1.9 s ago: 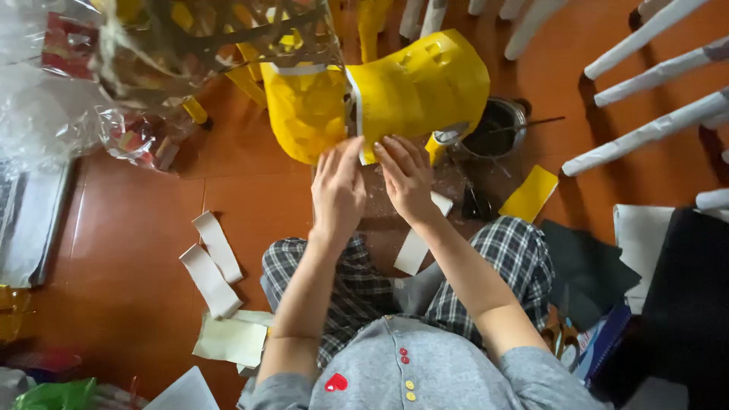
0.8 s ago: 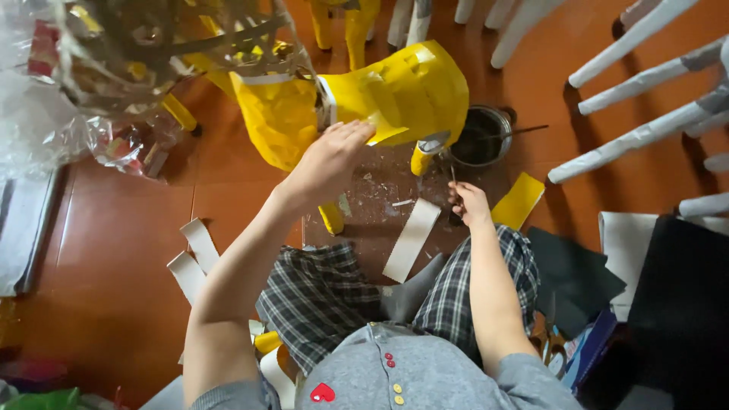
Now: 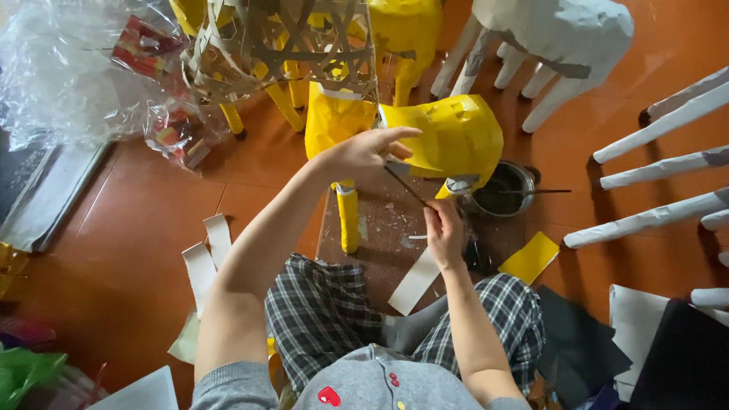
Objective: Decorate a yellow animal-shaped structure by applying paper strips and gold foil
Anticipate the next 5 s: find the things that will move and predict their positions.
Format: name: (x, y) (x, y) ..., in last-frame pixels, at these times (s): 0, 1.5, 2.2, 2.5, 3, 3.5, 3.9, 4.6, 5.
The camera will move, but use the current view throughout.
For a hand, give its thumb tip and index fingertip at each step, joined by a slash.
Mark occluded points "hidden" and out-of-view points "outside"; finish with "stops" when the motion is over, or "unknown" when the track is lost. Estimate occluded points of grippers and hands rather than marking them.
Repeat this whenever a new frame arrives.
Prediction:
yellow paper-covered woven animal figure: (376, 123) (372, 121) (381, 131) (380, 132) (380, 133) (384, 130) (374, 124) (384, 124) (393, 128)
black-handled scissors: (419, 198) (476, 245) stops
left hand: (379, 159)/(422, 134) (403, 174)/(416, 177) (355, 191)/(295, 158) (365, 176)/(307, 159) (358, 174)/(310, 158) (370, 189)/(318, 164) (359, 189)/(321, 158) (359, 186)/(329, 158) (337, 170)/(345, 172)
right hand: (426, 208)/(426, 204) (437, 184)/(450, 166) (395, 182)/(393, 180) (384, 184)/(379, 179) (375, 187)/(369, 173) (377, 186)/(374, 181) (374, 180)/(377, 186) (382, 178)/(387, 179) (378, 200)/(375, 201)

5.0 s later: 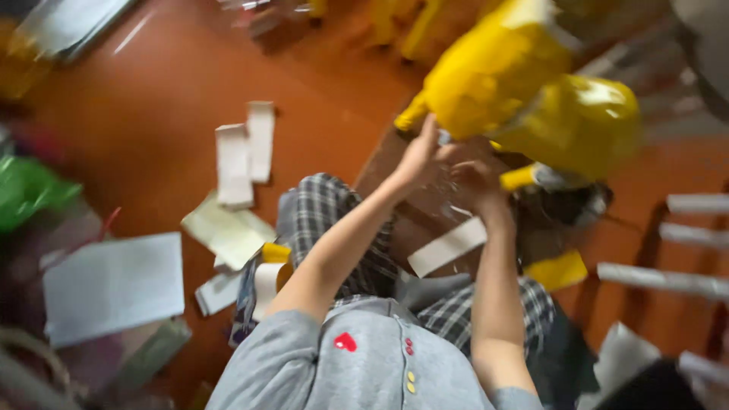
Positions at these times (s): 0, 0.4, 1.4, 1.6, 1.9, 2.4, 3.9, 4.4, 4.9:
yellow paper-covered woven animal figure: (524, 97) (536, 88) (561, 77) (563, 79) (550, 86) (552, 86) (584, 84) (560, 52) (563, 38)
left hand: (443, 121)/(441, 124) (452, 144)/(443, 125) (371, 188)/(370, 176) (387, 188)/(386, 176) (455, 177)/(451, 132) (460, 168)/(460, 138) (439, 176)/(446, 150) (429, 153)/(432, 126) (417, 156)/(431, 123)
right hand: (462, 170)/(453, 167) (477, 161)/(478, 150) (434, 163)/(441, 149) (466, 144)/(477, 123) (483, 143)/(480, 138) (482, 146)/(479, 157) (516, 168)/(538, 153) (505, 145)/(531, 132) (479, 192)/(509, 177)

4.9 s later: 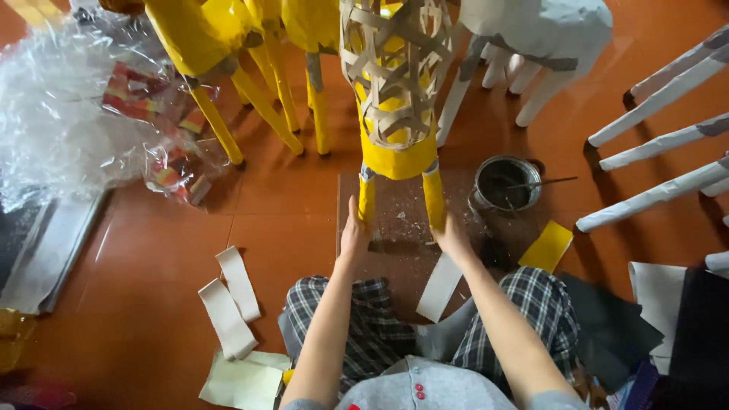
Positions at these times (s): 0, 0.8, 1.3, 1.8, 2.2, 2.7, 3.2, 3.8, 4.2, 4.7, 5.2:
yellow paper-covered woven animal figure: (396, 102) (402, 152) stops
thin glue stick applicator: hidden hidden (507, 204) (492, 204) (465, 288) (389, 244) (406, 316) (415, 253) (405, 247) (401, 269) (504, 200)
yellow paper strip with white back: (440, 287) (421, 274) (406, 273) (394, 266) (396, 264) (393, 265) (396, 264) (399, 263) (393, 267) (390, 267) (396, 278)
left hand: (363, 224)/(357, 195) (410, 294)/(408, 299) (395, 285)/(396, 284) (400, 289)/(396, 282) (403, 289)/(402, 281) (405, 314)/(407, 296) (402, 291)/(402, 293) (404, 289)/(405, 290) (398, 293)/(400, 293) (398, 296)/(398, 285) (397, 277)/(394, 261)
right hand: (427, 225)/(441, 201) (399, 318)/(399, 311) (512, 221)/(505, 214) (494, 230)/(490, 217) (477, 289)/(466, 282) (409, 272)/(400, 257) (425, 339)/(418, 329) (432, 273)/(425, 262) (419, 272)/(415, 256) (414, 288)/(411, 277) (498, 226)/(505, 201)

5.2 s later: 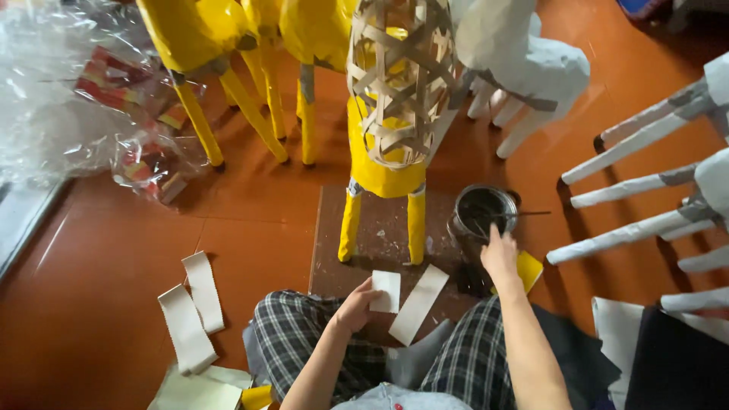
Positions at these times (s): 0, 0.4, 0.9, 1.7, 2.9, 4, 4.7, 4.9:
yellow paper-covered woven animal figure: (390, 125) (390, 125) (390, 125) (390, 125) (397, 127) (402, 169) stops
yellow paper strip with white back: (385, 292) (399, 267) (402, 221) (407, 62) (398, 78) hidden hidden hidden
yellow paper strip with white back: (419, 304) (419, 304) (419, 304) (419, 304) (419, 304) (419, 304) (423, 288) (420, 291)
left hand: (385, 291)/(382, 274) (380, 254)/(386, 266) (359, 211)/(367, 201) (364, 74)/(364, 59) (335, 67)/(333, 36) (299, 169)/(301, 164) (407, 317)/(395, 297) (399, 315)/(389, 294)
right hand: (485, 247)/(493, 224) (401, 267)/(400, 260) (450, 251)/(436, 236) (461, 50)/(457, 49) (440, 95)/(429, 96) (455, 186)/(456, 184) (489, 239)/(487, 234) (497, 242)/(496, 241)

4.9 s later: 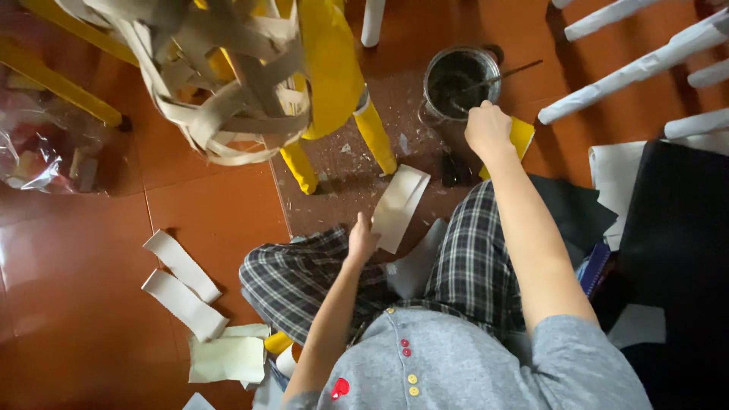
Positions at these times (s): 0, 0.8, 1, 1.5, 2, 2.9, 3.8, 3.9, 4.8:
thin glue stick applicator: (460, 107) (459, 167) (413, 218) (350, 186) (386, 263) (348, 212) (402, 210) (426, 205) hidden
yellow paper strip with white back: (396, 207) (364, 198) (361, 197) (357, 198) (357, 203) (352, 225) (359, 225) (361, 226) (295, 220)
left hand: (381, 234)/(365, 215) (373, 222)/(367, 218) (373, 216)/(368, 216) (375, 228)/(371, 226) (366, 229)/(368, 232) (367, 254)/(373, 253) (383, 269)/(380, 257) (382, 264)/(381, 250) (322, 241)/(347, 218)
right hand: (475, 123)/(474, 121) (468, 188)/(457, 187) (425, 228)/(418, 216) (381, 220)/(367, 197) (413, 284)/(402, 275) (376, 234)/(367, 218) (418, 233)/(410, 216) (431, 224)/(427, 207) (332, 166)/(318, 180)

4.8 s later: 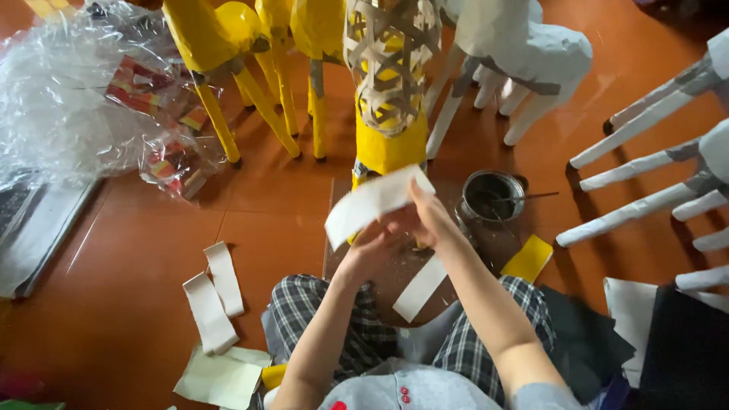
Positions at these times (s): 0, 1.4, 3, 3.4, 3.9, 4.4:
yellow paper-covered woven animal figure: (391, 108) (374, 142) (395, 293) (397, 281) (395, 263) (395, 263)
yellow paper strip with white back: (376, 203) hidden (413, 382) (410, 363) (403, 335) (401, 329)
left hand: (377, 242)/(401, 228) (327, 43)/(367, 78) (374, 399)/(380, 383) (376, 373)/(382, 353) (373, 327)/(386, 321) (396, 341)/(389, 313)
right hand: (409, 176)/(393, 192) (423, 56)/(391, 39) (473, 408)/(450, 372) (442, 390)/(442, 361) (431, 356)/(430, 320) (426, 347)/(424, 316)

